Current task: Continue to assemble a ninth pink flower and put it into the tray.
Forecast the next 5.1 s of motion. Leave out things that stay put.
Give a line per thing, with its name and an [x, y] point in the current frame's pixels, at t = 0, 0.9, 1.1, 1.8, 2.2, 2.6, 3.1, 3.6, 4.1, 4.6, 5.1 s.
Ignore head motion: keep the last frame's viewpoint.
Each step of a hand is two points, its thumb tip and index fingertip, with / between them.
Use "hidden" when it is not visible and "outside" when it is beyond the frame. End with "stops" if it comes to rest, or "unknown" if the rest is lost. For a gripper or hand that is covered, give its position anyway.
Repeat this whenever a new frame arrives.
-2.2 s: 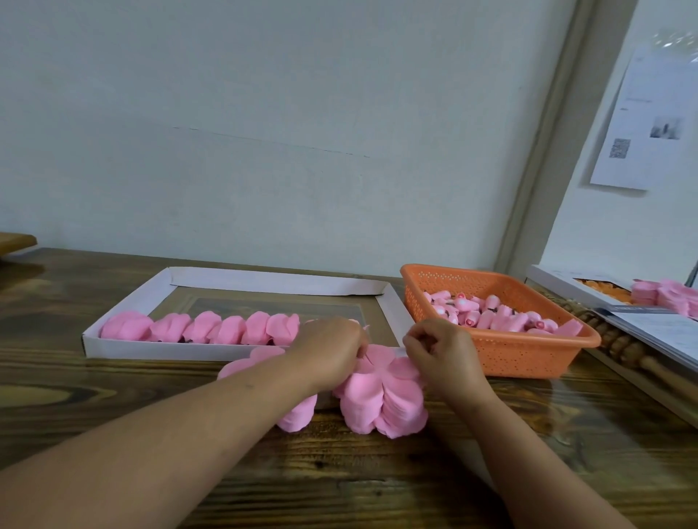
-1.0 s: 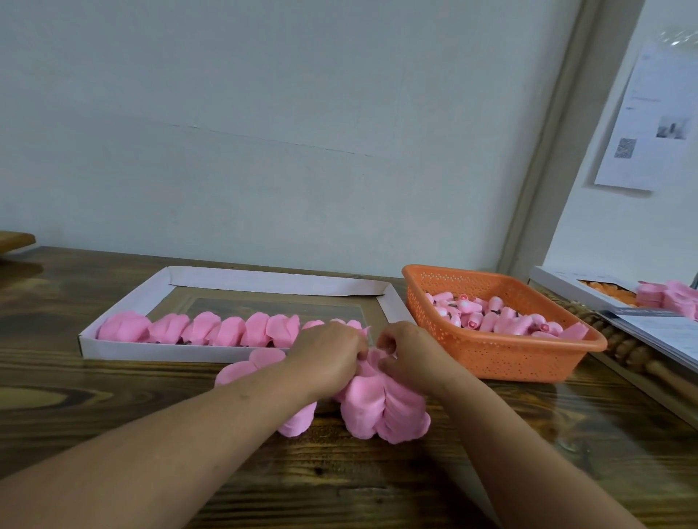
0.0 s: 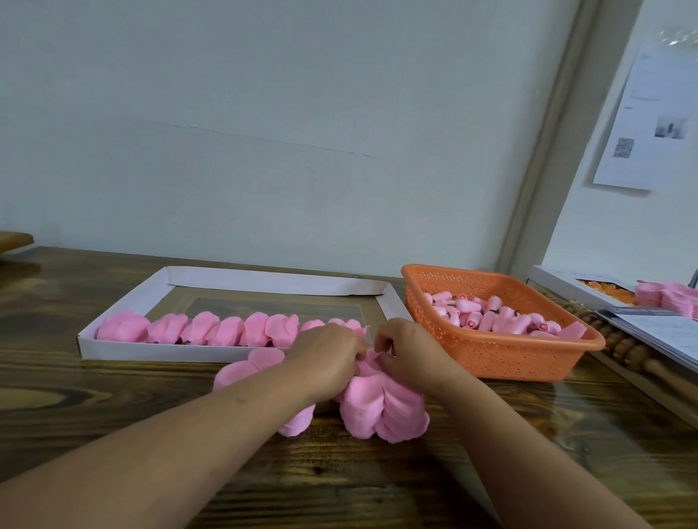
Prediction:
pink five-petal sheet: [374, 376] [386, 311] [378, 297] [350, 323] [347, 326] [350, 333] [349, 335] [352, 333] [353, 330] [347, 336] [349, 334]
rolled pink flower bud: hidden hidden hidden hidden [508, 324] [491, 323] [477, 316] [385, 312] [377, 323] [371, 338] [376, 328]
left hand: [357, 350]/[359, 352] [330, 292]/[363, 348] [323, 279]/[393, 311] [340, 311]/[351, 308] [341, 311]/[349, 310] [343, 317]/[351, 315] [341, 318]/[345, 318] [339, 313]/[348, 314] [341, 314]/[362, 314] [349, 305]/[371, 315] [349, 319]/[357, 316]
right hand: [380, 354]/[379, 355] [399, 280]/[398, 281] [397, 281]/[391, 274] [411, 297]/[407, 301] [524, 323]/[517, 314] [490, 324]/[492, 324] [483, 315]/[482, 317] [388, 316]/[377, 311] [388, 323]/[393, 328] [381, 341]/[393, 350] [386, 335]/[383, 336]

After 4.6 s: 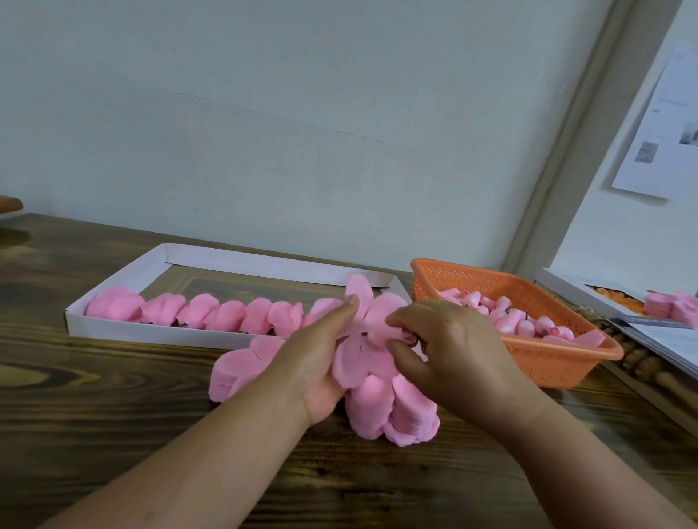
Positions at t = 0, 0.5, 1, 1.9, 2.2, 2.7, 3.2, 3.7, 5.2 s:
pink five-petal sheet: [361, 330] [362, 328] [369, 337] [383, 337] [383, 345] [389, 334] [377, 346] [372, 351] [389, 369]
rolled pink flower bud: [389, 334] [396, 324] [388, 328] [394, 318] [393, 326] [399, 319] [387, 327] [375, 334] [389, 341]
left hand: [364, 297]/[386, 308] [363, 312]/[370, 309] [373, 311]/[396, 326] [383, 322]/[400, 318] [380, 327]/[394, 327] [375, 325]/[393, 331] [366, 325]/[377, 329] [348, 324]/[354, 327] [373, 324]/[390, 342]
right hand: [399, 338]/[411, 348] [406, 332]/[401, 332] [391, 334]/[390, 331] [387, 337]/[382, 311] [388, 344]/[386, 327] [390, 326]/[388, 316] [378, 332]/[378, 322] [372, 342]/[368, 321] [383, 356]/[394, 344]

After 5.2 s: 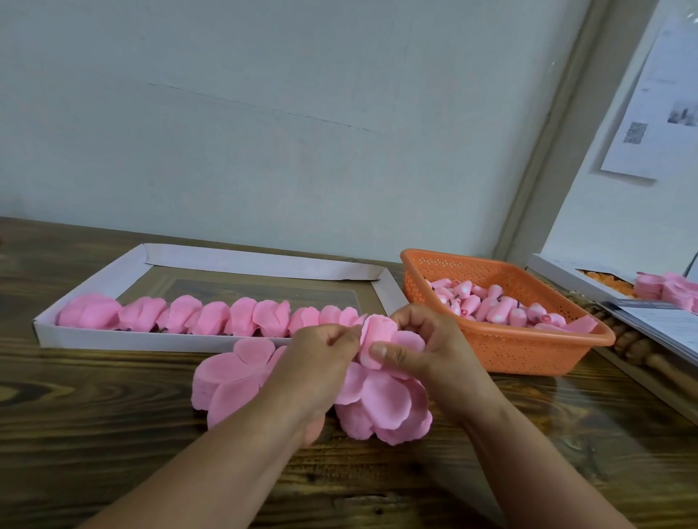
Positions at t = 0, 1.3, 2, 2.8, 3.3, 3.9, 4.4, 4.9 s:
pink five-petal sheet: [378, 368] [375, 371] [366, 358] [372, 356] [377, 361] [377, 363] [379, 355] [384, 344]
left hand: [361, 321]/[379, 339] [369, 341]/[379, 342] [348, 325]/[362, 343] [364, 326]/[359, 363] [375, 319]/[387, 349] [373, 342]/[396, 336] [359, 311]/[373, 323] [382, 346]/[375, 337]
right hand: [370, 355]/[382, 342] [372, 341]/[375, 343] [373, 341]/[368, 340] [374, 341]/[377, 344] [373, 343]/[373, 341] [381, 338]/[385, 340] [398, 331]/[404, 334] [400, 324]/[398, 326]

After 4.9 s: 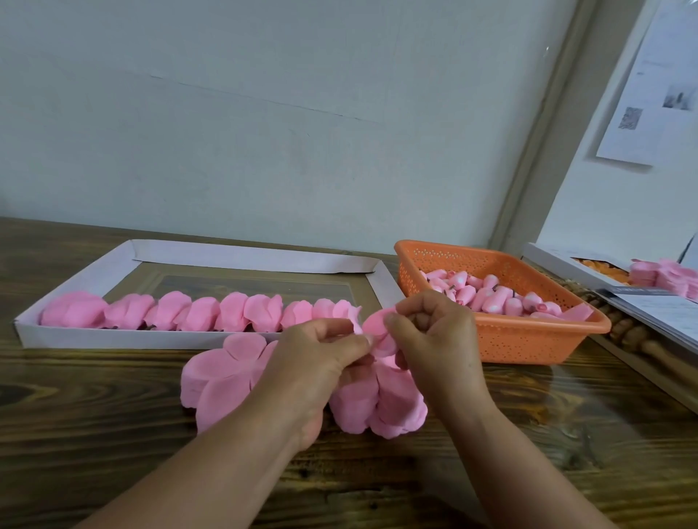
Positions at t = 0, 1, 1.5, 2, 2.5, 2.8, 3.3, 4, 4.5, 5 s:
pink five-petal sheet: [376, 336] [369, 341] [368, 340] [372, 359] [375, 356] [378, 356] [368, 373] [374, 365] [378, 358] [380, 354]
left hand: [374, 338]/[367, 329] [369, 328]/[378, 317] [371, 323]/[373, 309] [354, 318]/[368, 352] [362, 330]/[385, 347] [366, 343]/[391, 337] [371, 329]/[387, 351] [369, 338]/[385, 340] [376, 332]/[399, 349] [382, 343]/[400, 354]
right hand: [392, 315]/[391, 317] [380, 322]/[381, 327] [375, 321]/[376, 327] [375, 326]/[374, 330] [378, 323]/[377, 330] [384, 322]/[384, 328] [373, 337]/[368, 339] [383, 330]/[382, 337] [382, 322]/[382, 328] [380, 325]/[378, 329]

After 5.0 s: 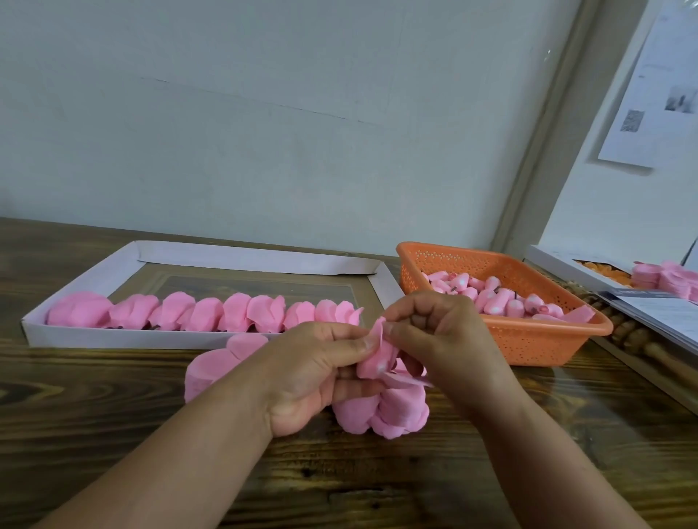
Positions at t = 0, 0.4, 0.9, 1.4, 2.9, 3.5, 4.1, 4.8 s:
pink five-petal sheet: [382, 354] [389, 350] [384, 342] [388, 349] [396, 351] [398, 338] [393, 326] [395, 325]
left hand: [384, 344]/[402, 355] [384, 339]/[400, 353] [377, 328]/[399, 337] [391, 342]/[412, 351] [397, 335]/[423, 342] [387, 329]/[412, 344] [385, 316]/[408, 333] [382, 313]/[417, 328]
right hand: [382, 326]/[380, 330] [392, 303]/[387, 304] [395, 390]/[385, 355] [388, 363]/[380, 361] [391, 336]/[399, 348] [432, 301]/[416, 313] [391, 346]/[392, 337] [408, 333]/[396, 324]

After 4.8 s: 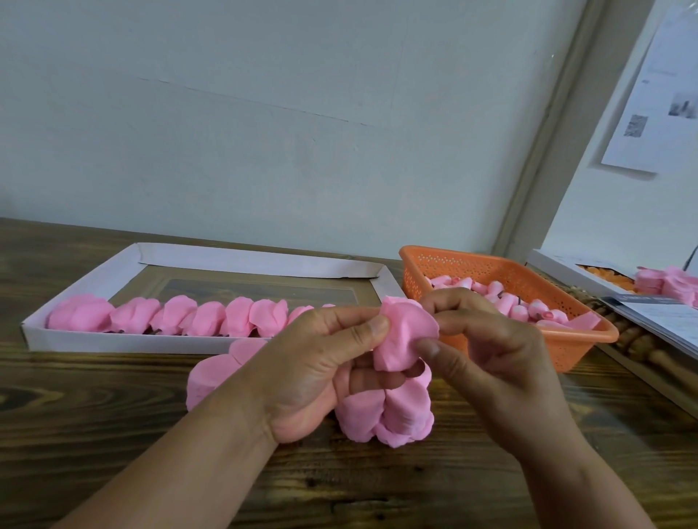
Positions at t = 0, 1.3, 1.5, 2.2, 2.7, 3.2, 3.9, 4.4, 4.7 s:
pink five-petal sheet: [404, 334] [395, 343] [396, 343] [385, 337] [391, 346] [387, 341] [386, 355] [406, 417] [427, 453]
left hand: [391, 322]/[426, 337] [393, 331]/[413, 338] [396, 332]/[413, 333] [390, 328]/[400, 330] [394, 340]/[399, 342] [390, 331]/[399, 335] [394, 342]/[396, 344] unknown
right hand: [417, 342]/[405, 333] [404, 334]/[409, 337] [396, 328]/[395, 326] [402, 330]/[395, 333] [399, 298]/[399, 328] [402, 302]/[395, 322] [392, 329]/[390, 331] [401, 381]/[394, 377] [405, 404]/[412, 411]

